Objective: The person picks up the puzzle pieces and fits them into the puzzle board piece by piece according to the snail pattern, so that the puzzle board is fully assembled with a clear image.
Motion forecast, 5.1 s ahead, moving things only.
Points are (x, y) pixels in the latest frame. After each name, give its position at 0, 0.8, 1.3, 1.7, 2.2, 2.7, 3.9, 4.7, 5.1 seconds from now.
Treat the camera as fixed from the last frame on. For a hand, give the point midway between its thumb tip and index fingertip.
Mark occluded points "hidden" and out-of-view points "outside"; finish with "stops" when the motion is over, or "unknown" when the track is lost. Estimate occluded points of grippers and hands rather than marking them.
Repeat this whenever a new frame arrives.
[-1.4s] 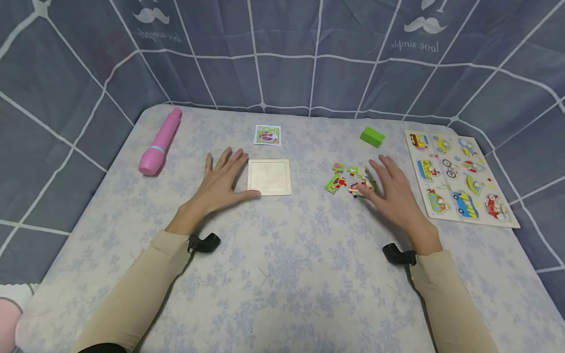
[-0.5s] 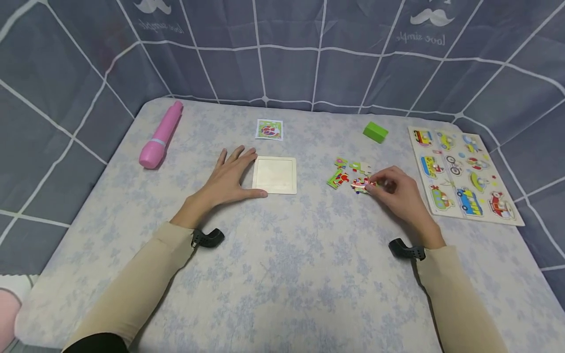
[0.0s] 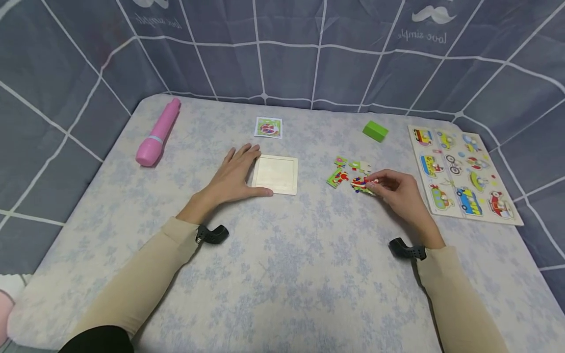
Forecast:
green corner puzzle piece with red mushroom: (363, 181) (361, 183) (361, 185) (359, 183) (363, 182) (356, 181) (286, 180) stops
right hand: (366, 183) (365, 185) (363, 186) (364, 182) (366, 181) (362, 178) (280, 178) (293, 176) (334, 168)

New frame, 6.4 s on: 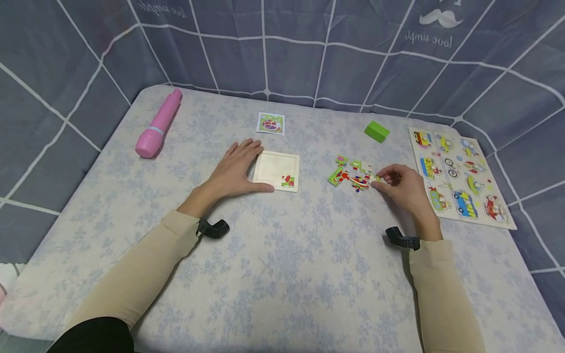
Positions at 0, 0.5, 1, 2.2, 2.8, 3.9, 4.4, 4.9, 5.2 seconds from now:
green edge puzzle piece with small red marks: (377, 178) (372, 176) (365, 168) (286, 171) stops
light green corner puzzle piece: (367, 169) (367, 169) hidden hidden hidden (366, 166) (376, 162) (366, 159) (345, 158)
right hand: (374, 180) (376, 174) (369, 164) (286, 169) (301, 157) (361, 163) (380, 156) (372, 151) (349, 148)

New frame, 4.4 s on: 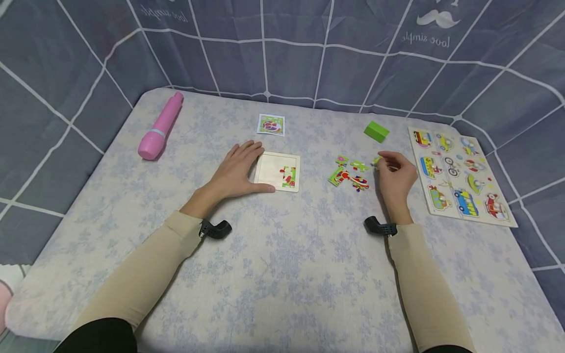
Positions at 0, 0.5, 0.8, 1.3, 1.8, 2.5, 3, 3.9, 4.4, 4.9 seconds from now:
light green corner puzzle piece: (376, 162) (366, 159) (345, 158) (293, 160) stops
right hand: (380, 156) (372, 151) (349, 148) (294, 152) (289, 159) (286, 161) (285, 161) (297, 155) (340, 154) (339, 157)

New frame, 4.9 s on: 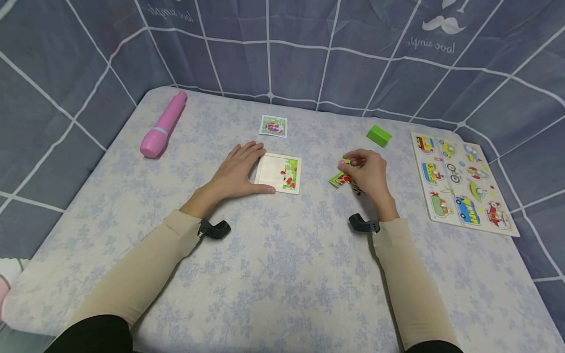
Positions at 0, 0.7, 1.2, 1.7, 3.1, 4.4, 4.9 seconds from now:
green corner puzzle piece with pink flower: (346, 162) (330, 162) (274, 160) (268, 161) stops
right hand: (340, 160) (327, 155) (274, 152) (266, 156) (283, 157) (355, 165) (345, 162)

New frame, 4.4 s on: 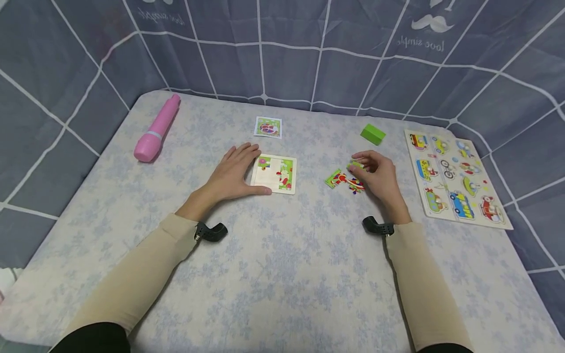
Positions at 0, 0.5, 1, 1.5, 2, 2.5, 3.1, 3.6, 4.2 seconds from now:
light green edge puzzle piece: (357, 165) (350, 162) (299, 152) (274, 159) stops
right hand: (349, 163) (340, 160) (289, 153) (267, 155) (274, 165) (272, 164) (278, 164) stops

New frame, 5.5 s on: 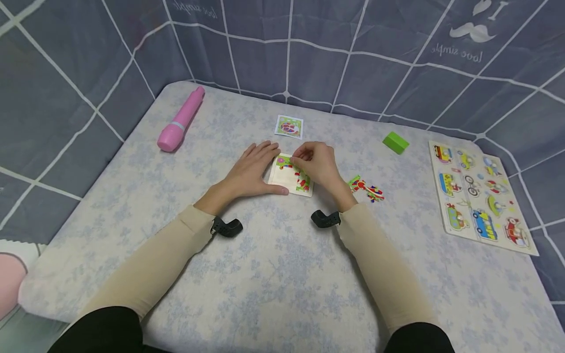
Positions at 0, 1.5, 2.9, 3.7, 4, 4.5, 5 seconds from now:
green puzzle piece with red snail shell patch: (358, 182) (360, 182) (351, 171) (285, 166) (282, 168) stops
right hand: (291, 159) (355, 180) (347, 167) (284, 162) (278, 166) (275, 171) (283, 167)

